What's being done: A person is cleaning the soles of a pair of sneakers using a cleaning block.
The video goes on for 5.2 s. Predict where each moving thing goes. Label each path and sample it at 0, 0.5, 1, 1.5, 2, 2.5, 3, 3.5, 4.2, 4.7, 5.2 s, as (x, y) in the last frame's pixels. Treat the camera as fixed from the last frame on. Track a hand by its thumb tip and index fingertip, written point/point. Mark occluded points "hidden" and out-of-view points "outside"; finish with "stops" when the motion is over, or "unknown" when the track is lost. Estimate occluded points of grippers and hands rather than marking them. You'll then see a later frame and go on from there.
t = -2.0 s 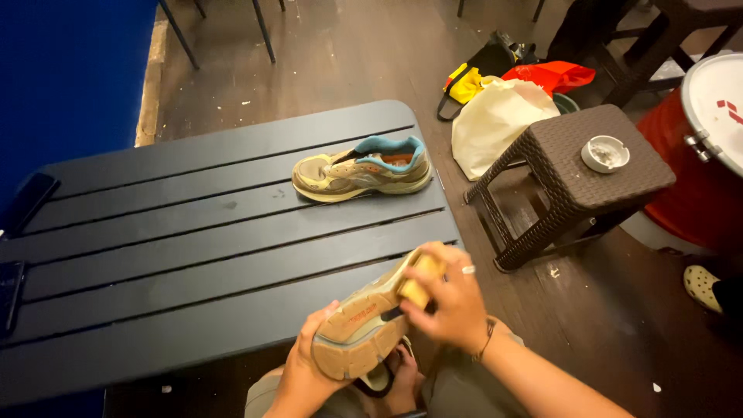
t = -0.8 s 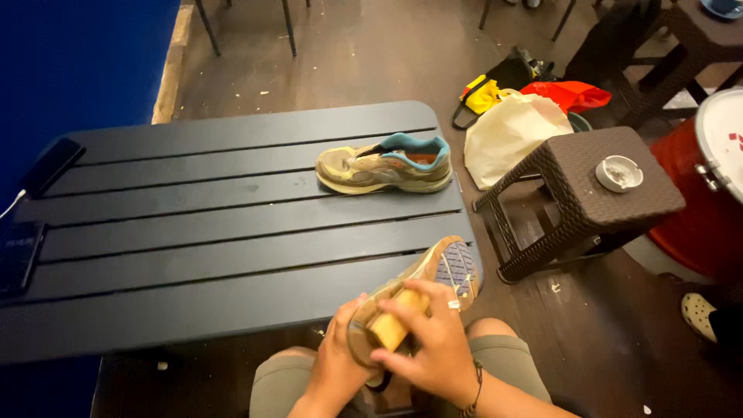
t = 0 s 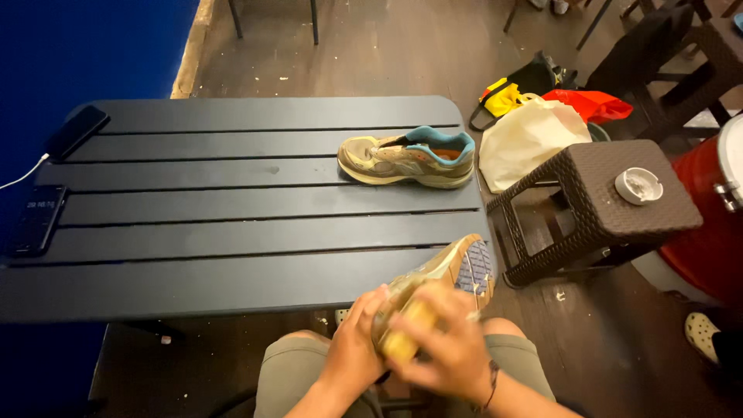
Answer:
tan sneaker: (427, 281) (413, 288) (435, 290) (424, 288) (423, 288) (397, 289) (395, 286) (386, 285) (395, 284) stops
yellow wooden cleaning brush: (410, 330) (438, 286) (381, 355) (412, 348) (476, 296) (494, 274) (478, 298) (486, 275) (479, 236) (475, 236) (438, 249)
left hand: (396, 343)/(387, 291) (410, 346)/(375, 279) (397, 331)/(392, 290) (391, 334)/(378, 282) (405, 345)/(374, 275) (375, 343)/(342, 269) (369, 343)/(340, 267) (361, 338)/(333, 265) (370, 335)/(342, 263) stops
right hand: (392, 348)/(393, 321) (415, 305)/(425, 271) (362, 394)/(355, 361) (387, 380)/(392, 351) (458, 316)/(457, 289) (481, 280)/(489, 262) (468, 315)/(466, 287) (478, 277)/(480, 261) (474, 240)/(473, 225) (467, 236)/(470, 227) (423, 264)/(425, 237)

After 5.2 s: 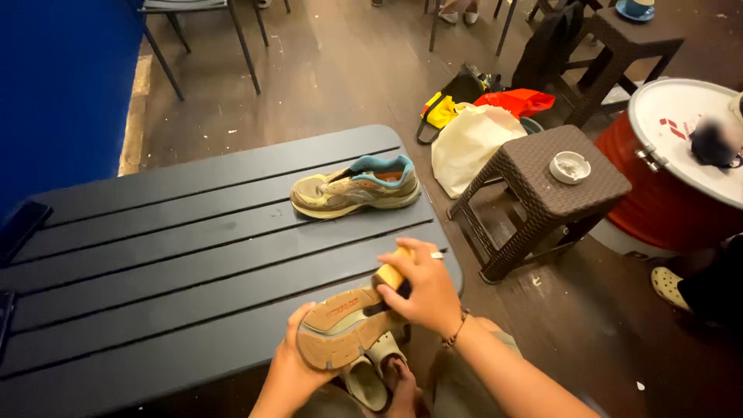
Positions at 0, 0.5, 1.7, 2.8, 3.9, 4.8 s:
tan sneaker: (362, 313) (364, 316) (365, 314) (365, 313) (367, 312) (383, 288)
yellow wooden cleaning brush: (394, 269) (429, 251) (444, 260) (427, 302) (425, 321) (339, 327)
left hand: (350, 370)/(313, 306) (350, 368)/(313, 305) (350, 370)/(312, 305) (353, 368)/(316, 305) (351, 368)/(312, 305) (341, 356)/(329, 311)
right hand: (383, 287)/(379, 261) (423, 256)/(423, 240) (436, 262)/(436, 248) (419, 316)/(415, 293) (416, 336)/(408, 311) (324, 350)/(326, 311)

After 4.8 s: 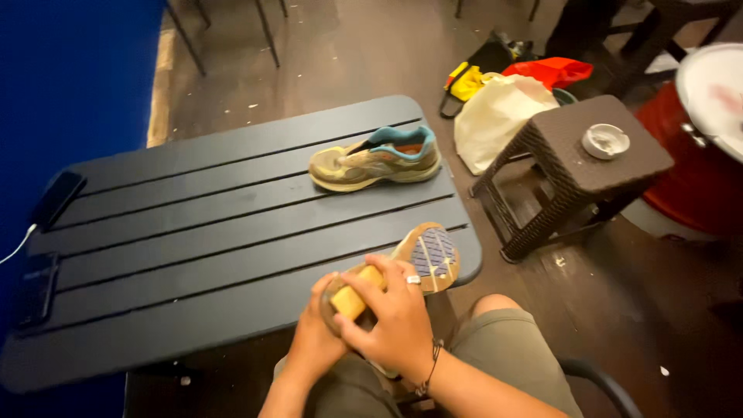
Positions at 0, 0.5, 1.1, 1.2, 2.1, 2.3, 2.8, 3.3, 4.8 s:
tan sneaker: (401, 258) (396, 275) (386, 274) (387, 274) (395, 286) (392, 287) (388, 281) (379, 277) (400, 283)
yellow wooden cleaning brush: (356, 293) (327, 323) (345, 327) (341, 335) (447, 280) (465, 257) (468, 244) (464, 245) (477, 227)
left hand: (359, 321)/(348, 279) (373, 330)/(357, 279) (362, 328)/(346, 276) (365, 323)/(348, 277) (387, 336)/(348, 276) (387, 339)/(343, 277) (376, 335)/(331, 272) (365, 328)/(321, 272) (365, 336)/(349, 285)
right hand: (341, 314)/(343, 276) (312, 348)/(305, 313) (329, 352)/(326, 315) (323, 357)/(314, 325) (437, 290)/(435, 267) (459, 261)/(462, 242) (462, 250)/(462, 234) (459, 252)/(455, 234) (473, 225)/(471, 215)

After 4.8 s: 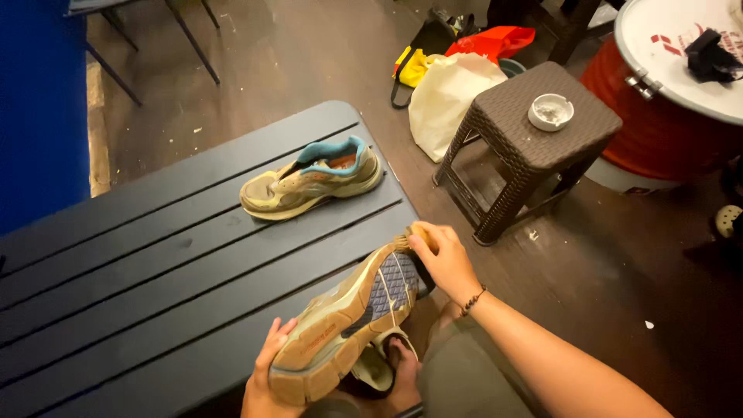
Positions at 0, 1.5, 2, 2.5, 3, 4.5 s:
tan sneaker: (346, 318) (331, 314) (330, 314) (332, 313) (342, 314) (347, 317)
yellow wooden cleaning brush: (420, 238) (410, 251) (402, 283) (401, 289) (408, 260) (389, 264)
left hand: (318, 385)/(286, 336) (318, 379)/(265, 321) (320, 375)/(272, 323) (324, 375)/(276, 326) (339, 378)/(289, 321) (332, 376)/(299, 331)
right hand: (414, 239)/(414, 225) (403, 262)/(401, 246) (395, 298)/(393, 275) (399, 299)/(389, 277) (399, 271)/(404, 248) (380, 289)/(381, 256)

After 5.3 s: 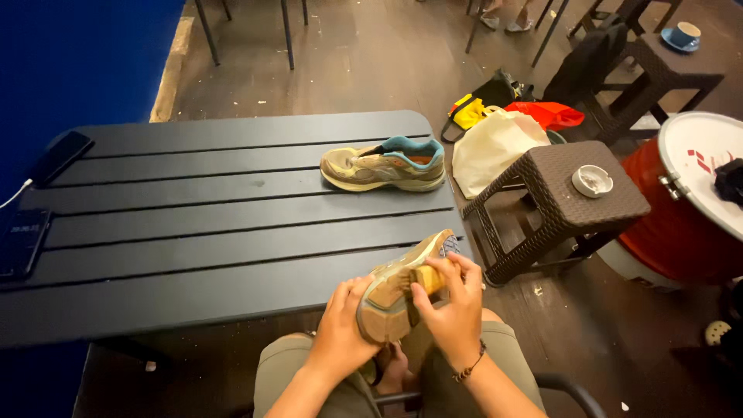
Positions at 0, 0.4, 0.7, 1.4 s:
yellow wooden cleaning brush: (428, 278) (419, 283) (418, 284) (450, 304)
right hand: (417, 286)/(428, 262) (409, 288)/(420, 265) (398, 294)/(407, 271) (434, 315)/(445, 291)

